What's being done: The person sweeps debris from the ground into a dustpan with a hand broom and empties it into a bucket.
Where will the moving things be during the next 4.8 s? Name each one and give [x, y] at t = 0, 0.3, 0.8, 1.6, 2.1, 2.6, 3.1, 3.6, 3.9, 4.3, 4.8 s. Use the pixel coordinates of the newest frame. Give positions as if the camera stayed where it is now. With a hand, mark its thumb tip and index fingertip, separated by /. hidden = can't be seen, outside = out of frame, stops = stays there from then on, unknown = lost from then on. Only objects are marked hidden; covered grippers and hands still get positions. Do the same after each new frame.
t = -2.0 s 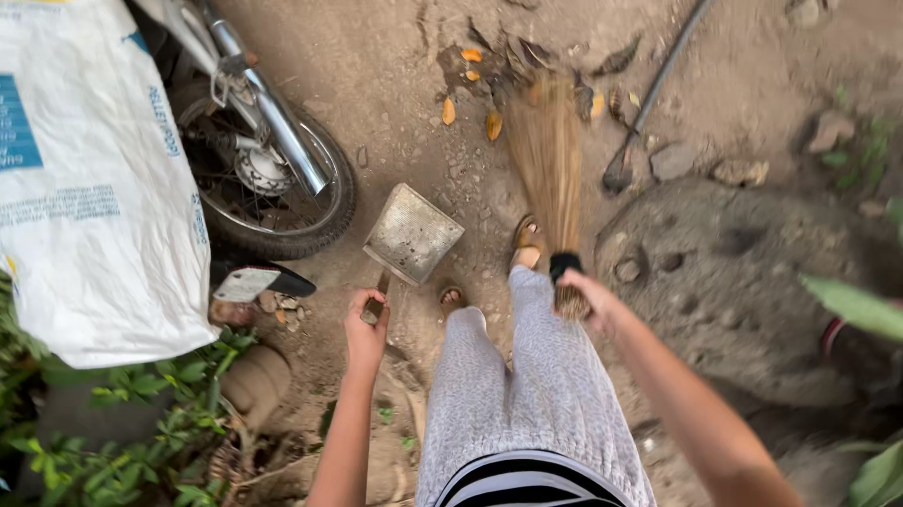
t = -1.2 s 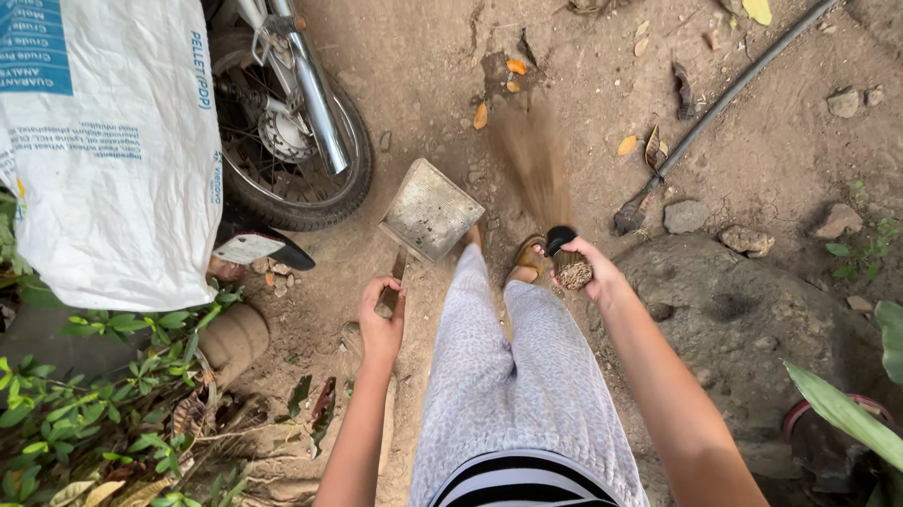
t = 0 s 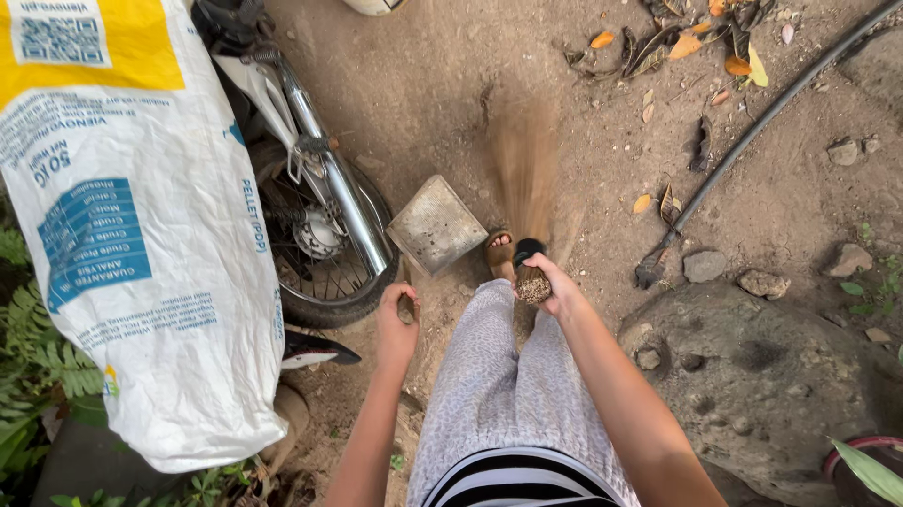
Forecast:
stick hand broom with black band: [526, 197] [537, 163] [674, 198] [711, 266] [676, 292] [716, 103] [693, 161] [754, 145] [779, 60] outside outside
metal dustpan with wooden handle: [435, 230] [442, 222] [520, 169] [833, 103] [776, 87] outside outside outside outside outside outside
pile of dry brown and orange leaves: [677, 39] [677, 39] [677, 39] [677, 39] [677, 39] [677, 39] [677, 39] [677, 39] [677, 39] [680, 4] outside
left hand: [417, 303]/[411, 296] [413, 290]/[404, 285] [483, 214]/[474, 207] [738, 58]/[750, 44] outside outside outside outside outside outside outside
right hand: [529, 259]/[527, 259] [573, 184]/[561, 193] [683, 273]/[654, 270] [676, 233]/[657, 229] [625, 273]/[610, 270] [656, 94]/[639, 104] [658, 131]/[634, 134] [707, 139]/[682, 144] [754, 16]/[736, 13] outside outside

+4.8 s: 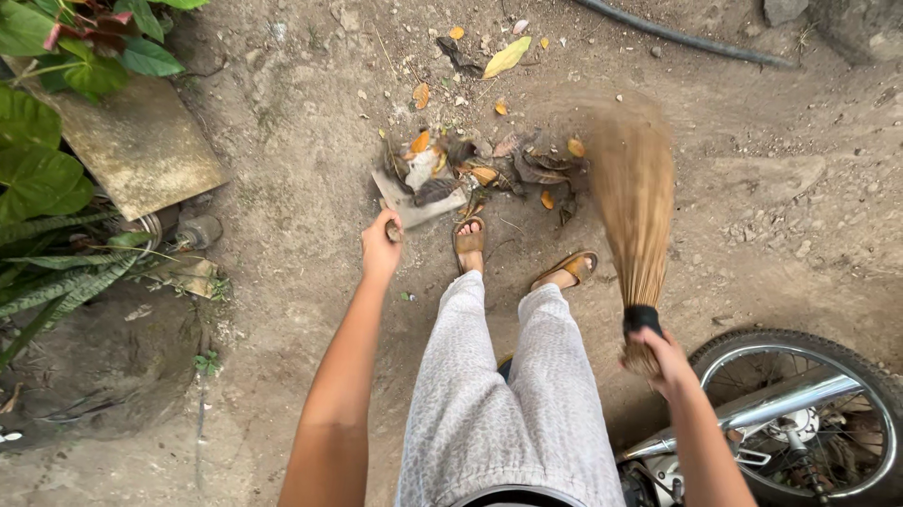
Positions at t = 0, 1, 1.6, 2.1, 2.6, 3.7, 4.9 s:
stick hand broom with black band: [636, 237] [604, 196] [528, 235] [528, 140] [505, 241] [627, 241] [551, 203]
metal dustpan with wooden handle: [419, 190] [417, 194] [402, 208] [405, 210] [428, 204] stops
pile of dry brown and orange leaves: [473, 162] [429, 161] [397, 167] [394, 173] [392, 189] [420, 168] [420, 168]
left hand: [398, 230]/[396, 221] [402, 246]/[397, 237] [411, 242]/[405, 236] [410, 252]/[403, 243] [399, 302]/[395, 262] [712, 311]/[819, 307] [333, 302]/[324, 273]
right hand: [632, 332]/[635, 324] [624, 287]/[623, 281] [595, 322]/[601, 304] [536, 217]/[547, 215] [565, 310]/[565, 301] [728, 465]/[696, 395] [611, 265]/[574, 251]

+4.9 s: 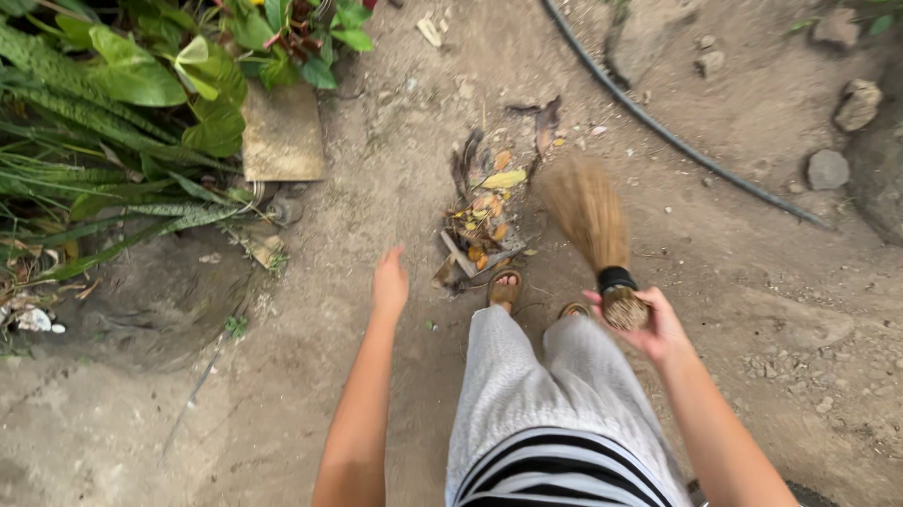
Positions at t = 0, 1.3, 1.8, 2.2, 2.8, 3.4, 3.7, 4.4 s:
stick hand broom with black band: [600, 239] [595, 212] [587, 126] [573, 209] [530, 180] [562, 262] [551, 294] [550, 461]
metal dustpan with wooden handle: [476, 248] [488, 232] [490, 238] [482, 245] [481, 250] [496, 317] [507, 403] outside
pile of dry brown and orange leaves: [483, 204] [485, 179] [478, 199] [464, 208] [469, 232] [477, 309] [487, 375] outside
left hand: [400, 269]/[403, 244] [487, 284]/[474, 278] [496, 284]/[479, 280] [501, 283]/[480, 277] [503, 284]/[490, 282] [519, 344]/[517, 350] [545, 431]/[544, 437] outside
right hand: [637, 297]/[607, 287] [677, 223]/[668, 234] [600, 186]/[603, 188] [659, 238]/[646, 218] [598, 222]/[588, 195] [663, 291]/[629, 244] [663, 280]/[616, 246] [598, 379]/[541, 382]

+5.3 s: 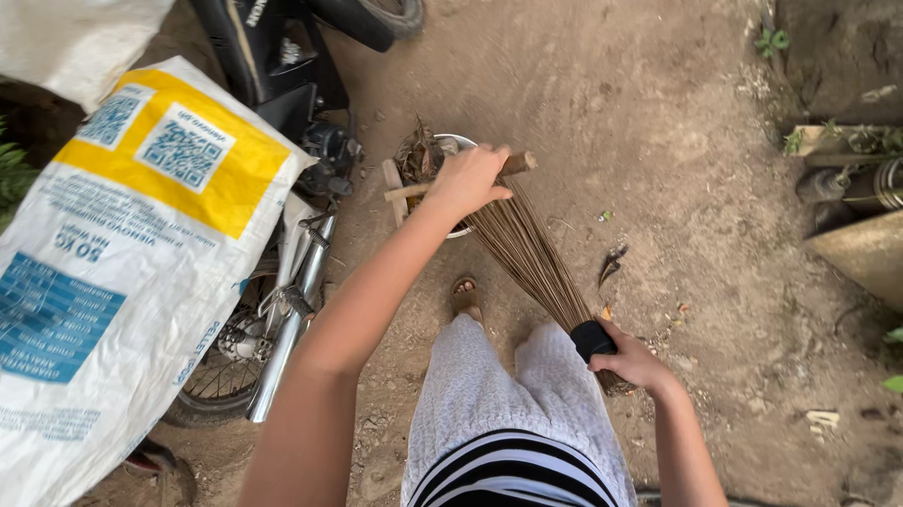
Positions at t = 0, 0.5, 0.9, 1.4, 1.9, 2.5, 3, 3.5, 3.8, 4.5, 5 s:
stick hand broom with black band: [543, 275] [587, 230] [588, 193] [575, 196] [605, 211] [637, 232] [592, 257] [584, 200] [524, 286] [554, 295] [712, 321]
metal dustpan with wooden handle: [416, 193] [434, 173] [426, 174] [410, 169] [443, 172] [373, 253] [389, 320] [442, 299] [445, 291] [469, 276] [529, 253]
pile of dry brown and orange leaves: [420, 158] [428, 164] [401, 181] [448, 190] stops
left hand: [505, 197]/[498, 165] [517, 162]/[513, 142] [514, 128]/[506, 91] [518, 112]/[512, 63] [500, 138]/[490, 109] [344, 236]/[307, 219] [382, 355]/[376, 355] [435, 339]/[428, 337] [463, 330]/[454, 321] [471, 326]/[470, 318] [502, 306]/[508, 299]
right hand: [595, 367]/[598, 319] [663, 310]/[657, 259] [674, 279]/[664, 231] [668, 277]/[657, 231] [701, 292]/[692, 250] [681, 299]/[680, 289] [657, 265]/[651, 272] [596, 258]/[605, 251] [553, 335]/[559, 314] [620, 360]/[620, 341] [670, 358]/[674, 355]

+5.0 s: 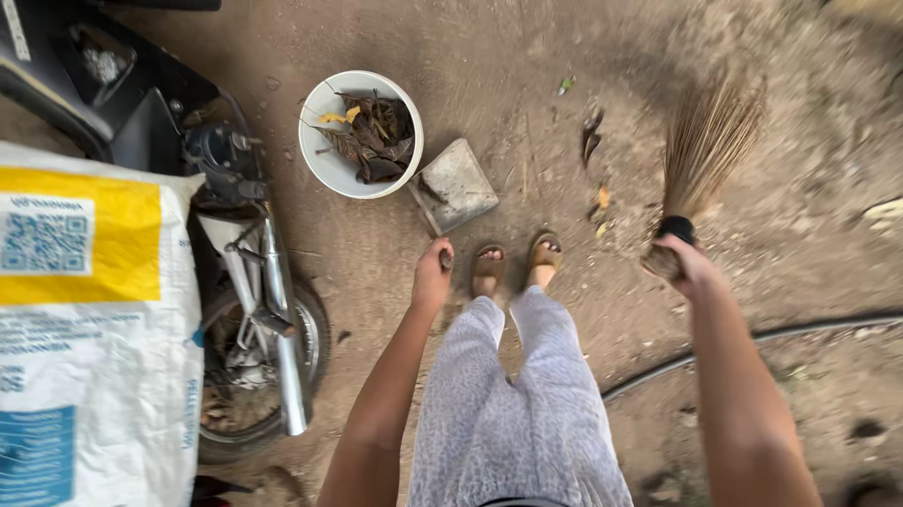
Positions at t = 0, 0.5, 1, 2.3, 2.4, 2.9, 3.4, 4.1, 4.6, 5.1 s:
stick hand broom with black band: [696, 180] [517, 268] [636, 151] [673, 342] [734, 362] [640, 307] [688, 396] [590, 348] [592, 404] [553, 411]
metal dustpan with wooden handle: [451, 190] [463, 182] [465, 185] [526, 214] [551, 222] [624, 252] [611, 255] [603, 260] [590, 280] [578, 309]
left hand: [446, 261]/[447, 252] [446, 229]/[446, 219] [438, 229]/[442, 218] [483, 255]/[481, 249] [494, 260]/[492, 254] [563, 273]/[564, 268] [547, 263]/[550, 258] [547, 272]/[551, 267] [539, 264]/[543, 260] [531, 287]/[540, 284]
right hand: [654, 243]/[663, 235] [556, 356]/[554, 330] [610, 223]/[635, 208] [653, 443]/[668, 425] [684, 440]/[694, 426] [571, 354]/[583, 349] [639, 473]/[642, 456] [542, 427]/[555, 406] [541, 487]/[541, 463] [505, 398]/[496, 393]

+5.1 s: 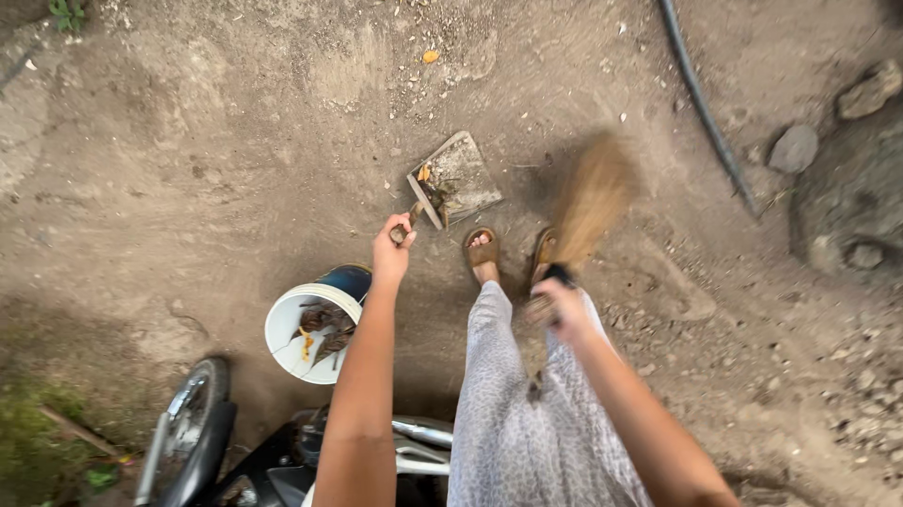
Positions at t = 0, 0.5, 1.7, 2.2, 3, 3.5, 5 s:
stick hand broom with black band: [581, 225] [549, 226] outside [465, 123] [444, 112] outside [388, 56]
metal dustpan with wooden handle: [451, 183] [440, 183] [379, 137] [358, 125] [342, 115] [348, 115] [354, 173]
left hand: [413, 236]/[406, 229] [397, 243]/[390, 236] [380, 225]/[368, 224] [384, 183]/[373, 182] [383, 165]/[369, 152] [380, 168]/[364, 157] [391, 241]/[382, 244]
right hand: [540, 286]/[538, 292] [593, 334]/[598, 299] [548, 78]/[574, 52] [552, 166]/[557, 148] [534, 176]/[532, 134] outside [459, 137]/[456, 94]

